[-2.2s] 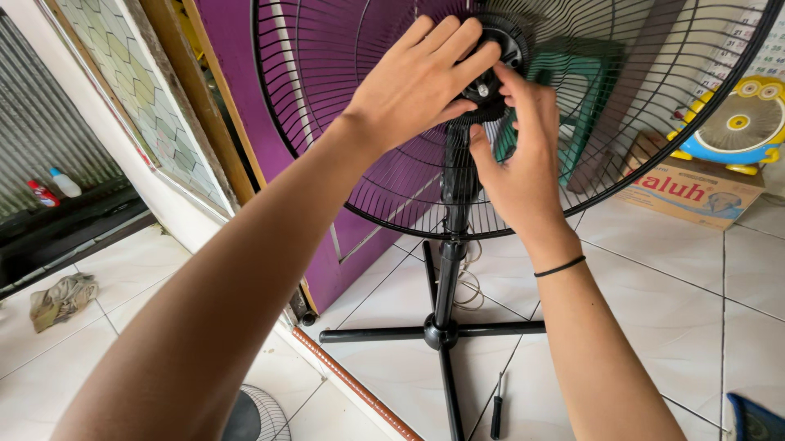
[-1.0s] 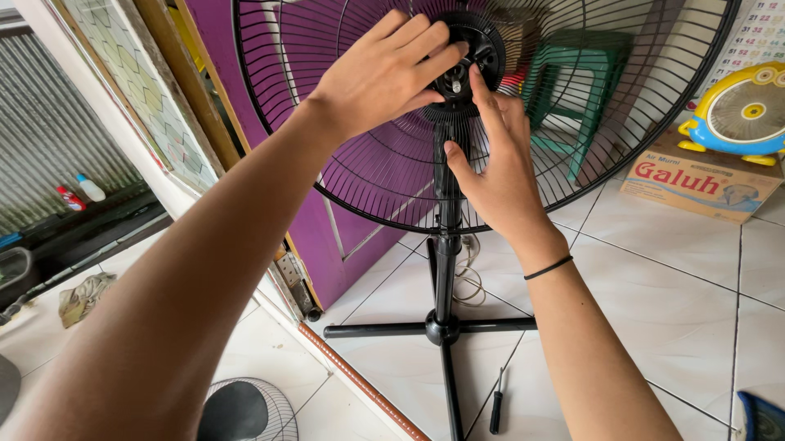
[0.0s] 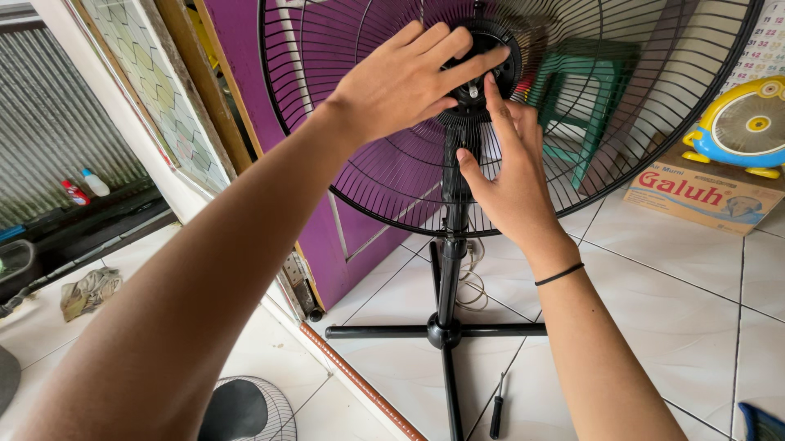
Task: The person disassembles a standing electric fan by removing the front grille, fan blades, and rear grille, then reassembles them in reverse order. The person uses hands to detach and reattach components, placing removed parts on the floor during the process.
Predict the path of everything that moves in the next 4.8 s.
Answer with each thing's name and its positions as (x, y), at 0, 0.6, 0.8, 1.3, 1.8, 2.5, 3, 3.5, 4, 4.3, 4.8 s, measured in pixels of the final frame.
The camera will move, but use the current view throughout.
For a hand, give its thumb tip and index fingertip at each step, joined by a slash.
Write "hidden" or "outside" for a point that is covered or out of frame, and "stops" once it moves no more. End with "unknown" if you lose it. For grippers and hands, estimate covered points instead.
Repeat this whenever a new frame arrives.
left hand: (454, 102)/(490, 48) (443, 95)/(473, 46) (455, 101)/(467, 45) (450, 97)/(480, 48) (448, 100)/(482, 49) (459, 103)/(465, 49) (459, 97)/(467, 52) (452, 97)/(477, 47) stops
right hand: (456, 155)/(488, 77) (456, 157)/(490, 77) (454, 156)/(492, 77) (455, 160)/(489, 80) (455, 160)/(488, 81) (455, 160)/(488, 80) (455, 161)/(488, 82) (461, 141)/(498, 60) (460, 144)/(495, 67) (458, 145)/(492, 70) (457, 150)/(487, 70)

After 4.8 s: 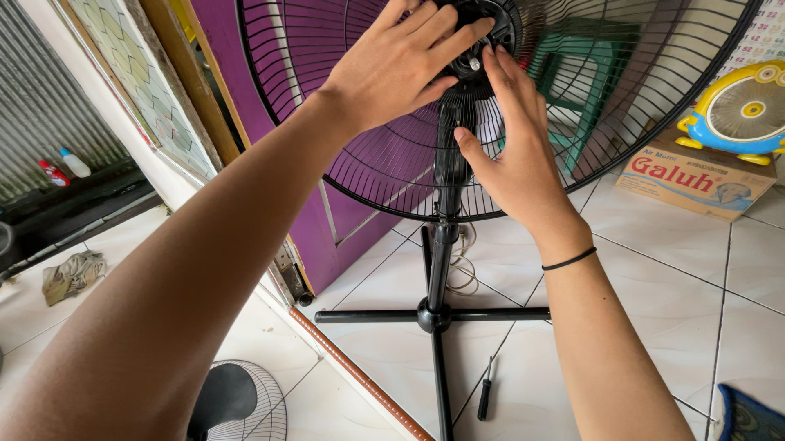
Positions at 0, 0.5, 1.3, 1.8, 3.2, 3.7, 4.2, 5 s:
black plastic lock nut ring: (473, 58) (473, 57) (468, 57) (469, 54) (471, 56) (469, 56) (467, 60) (452, 57)
left hand: (453, 80)/(475, 21) (451, 82)/(477, 20) (452, 83)/(477, 14) (447, 80)/(480, 18) (457, 80)/(476, 17) (447, 80)/(485, 18) (447, 107)/(421, 18) (436, 131)/(439, 62)
right hand: (452, 136)/(486, 52) (453, 137)/(487, 51) (451, 141)/(484, 54) (451, 143)/(482, 57) (447, 143)/(483, 60) (446, 147)/(481, 65) (461, 93)/(510, 40) (454, 92)/(478, 16)

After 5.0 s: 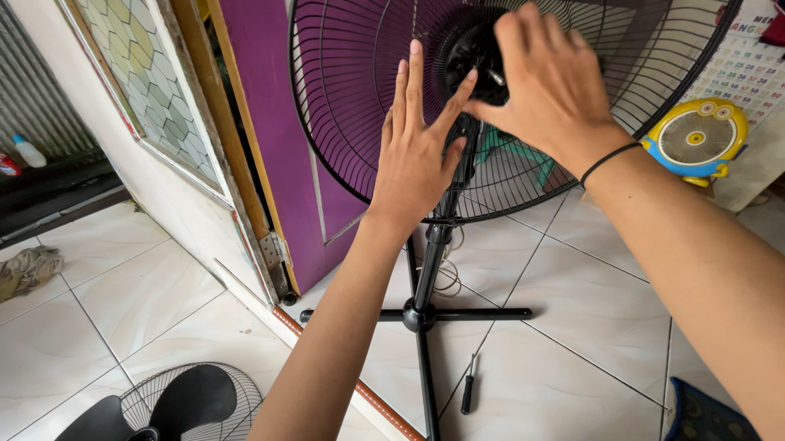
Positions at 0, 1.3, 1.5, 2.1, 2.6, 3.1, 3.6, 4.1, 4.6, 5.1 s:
right hand: (476, 103)/(509, 37) (481, 99)/(505, 31) (476, 89)/(496, 49) (476, 93)/(497, 49) (473, 90)/(502, 46) (472, 94)/(497, 34) (475, 94)/(493, 27) (494, 84)/(485, 42) (492, 82)/(486, 50) (480, 84)/(502, 52)

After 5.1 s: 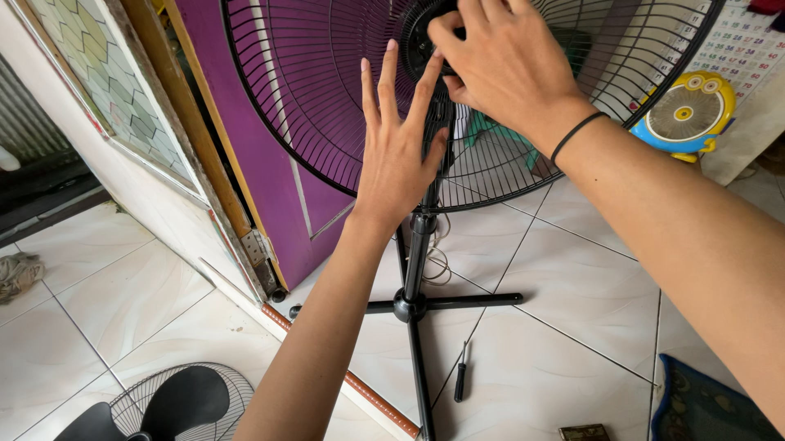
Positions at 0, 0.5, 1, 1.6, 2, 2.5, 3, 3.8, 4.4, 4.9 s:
black plastic lock nut ring: (450, 54) (449, 51) (448, 51) (447, 51) (446, 57) (446, 51) (443, 59) (463, 64) stops
left hand: (441, 133)/(436, 56) (441, 135)/(438, 57) (441, 132)/(436, 55) (441, 136)/(436, 57) (441, 137)/(434, 59) (441, 138)/(430, 60) (440, 134)/(425, 56) (420, 68)/(481, 25) (437, 81)/(476, 15) (432, 78)/(464, 23)

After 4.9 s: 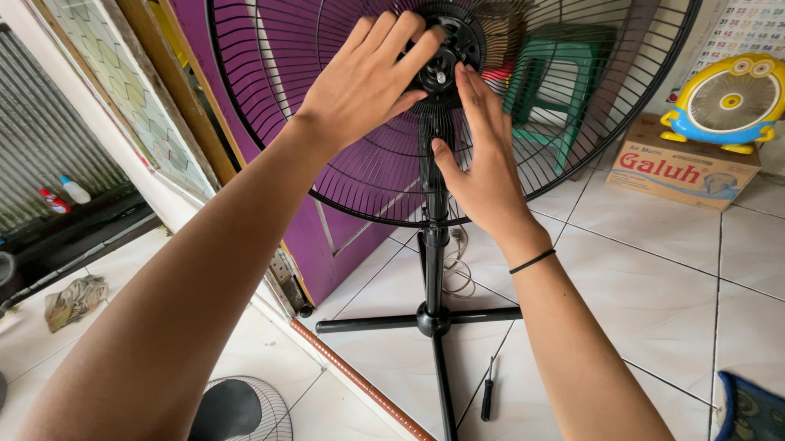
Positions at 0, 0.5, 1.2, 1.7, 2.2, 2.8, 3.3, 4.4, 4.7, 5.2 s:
black plastic lock nut ring: (439, 71) (440, 69) (440, 70) (440, 69) (446, 78) (441, 123) (355, 218) (317, 287) (321, 290) (317, 294)
left hand: (416, 91)/(438, 33) (420, 90)/(436, 29) (420, 89)/(453, 32) (424, 95)/(440, 40) (430, 103)/(453, 39) (428, 145)/(441, 80) (367, 223)/(362, 175) (314, 307)/(312, 290) (316, 310)/(312, 285) (317, 310)/(314, 292)
right hand: (433, 144)/(460, 65) (430, 145)/(459, 66) (430, 146)/(460, 66) (433, 143)/(470, 65) (436, 141)/(479, 49) (440, 150)/(457, 88) (373, 232)/(364, 187) (324, 300)/(330, 282) (326, 303)/(335, 284) (323, 300)/(328, 290)

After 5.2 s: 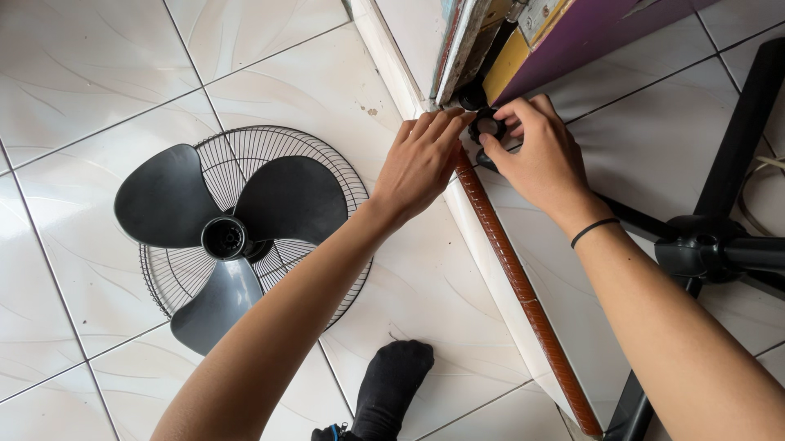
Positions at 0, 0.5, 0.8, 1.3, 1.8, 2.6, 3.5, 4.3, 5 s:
black plastic lock nut ring: (487, 127) (485, 126) (485, 125) (492, 124) (472, 159) stops
left hand: (462, 151)/(471, 114) (468, 152)/(476, 108) (463, 143)/(471, 108) (465, 148)/(473, 115) (471, 152)/(487, 106) unknown
right hand: (482, 139)/(498, 120) (482, 143)/(494, 120) (483, 143)/(495, 118) (486, 147)/(495, 120) (517, 152)/(525, 120) unknown

